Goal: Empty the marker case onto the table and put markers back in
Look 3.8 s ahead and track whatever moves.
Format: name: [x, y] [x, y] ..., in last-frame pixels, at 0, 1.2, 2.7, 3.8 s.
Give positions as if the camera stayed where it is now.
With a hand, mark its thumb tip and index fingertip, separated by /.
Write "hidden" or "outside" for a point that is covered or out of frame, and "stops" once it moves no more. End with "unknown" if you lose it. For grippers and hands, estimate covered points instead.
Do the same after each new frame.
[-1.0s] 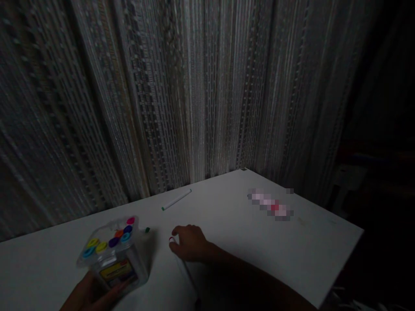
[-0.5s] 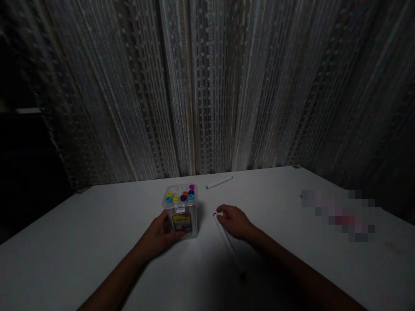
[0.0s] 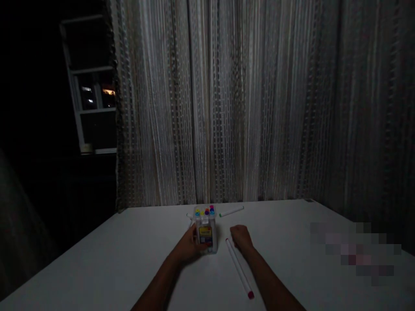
clear plastic marker case: [206, 231] [209, 237] [191, 231] [190, 232]
left hand: [209, 248]/[206, 227] [202, 243]/[198, 225] [177, 220]/[177, 222] [177, 221]/[177, 224]
right hand: [230, 229]/[233, 234] [224, 217]/[220, 219] [218, 232]/[219, 231] [212, 257]/[219, 233]

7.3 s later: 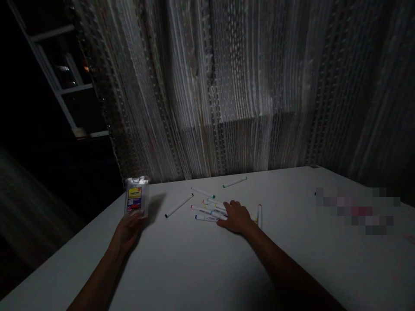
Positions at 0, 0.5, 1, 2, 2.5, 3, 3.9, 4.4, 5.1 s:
clear plastic marker case: [136, 197] [158, 206] [169, 204] [191, 199] [186, 201] stops
light blue-capped white marker: hidden hidden hidden hidden hidden [230, 239] [249, 228] [224, 242] [209, 218]
dark blue-capped white marker: [207, 219] [207, 218] [207, 217] [211, 215] [212, 214] [219, 222] [214, 213] [220, 219] [209, 212]
black-capped white marker: [179, 206] [179, 206] [190, 209] [201, 212] stops
left hand: [140, 214]/[139, 208] [153, 220]/[144, 211] unknown
right hand: [218, 222]/[224, 207] [218, 222]/[224, 207] [218, 221]/[223, 206] [218, 220]/[224, 206] [217, 223]/[222, 205] [233, 200]/[236, 192] [217, 217]/[219, 205] [235, 237]/[237, 220] [209, 223]/[217, 219]

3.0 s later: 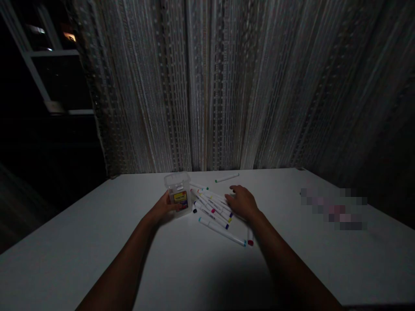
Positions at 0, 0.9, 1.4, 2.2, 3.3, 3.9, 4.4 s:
red-capped white marker: [250, 232] [250, 232] [250, 232] [250, 232] [250, 232] [233, 211] [169, 161]
light blue-capped white marker: [222, 232] [240, 222] [216, 234] [202, 211] [206, 220] stops
dark blue-capped white marker: [211, 215] [207, 206] [214, 213] [203, 205] [208, 217] stops
right hand: [227, 195]/[230, 187] [210, 210]/[213, 199] [228, 230]/[230, 214] [202, 215]/[210, 212] [226, 200]/[228, 201] [231, 198]/[229, 193] [190, 150]/[189, 148]

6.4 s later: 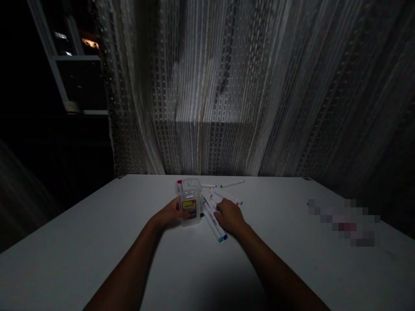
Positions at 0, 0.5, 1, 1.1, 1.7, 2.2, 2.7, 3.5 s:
pink-capped white marker: [209, 205] [211, 202] [221, 170] [212, 163] [185, 187] [187, 191] [188, 200] [188, 200]
right hand: [218, 211]/[218, 210] [219, 206]/[220, 206] [229, 163]/[230, 164] [222, 152]/[223, 154] [184, 183]/[185, 180] [187, 182]/[183, 175] [220, 195]/[216, 194] [213, 217]/[213, 212]

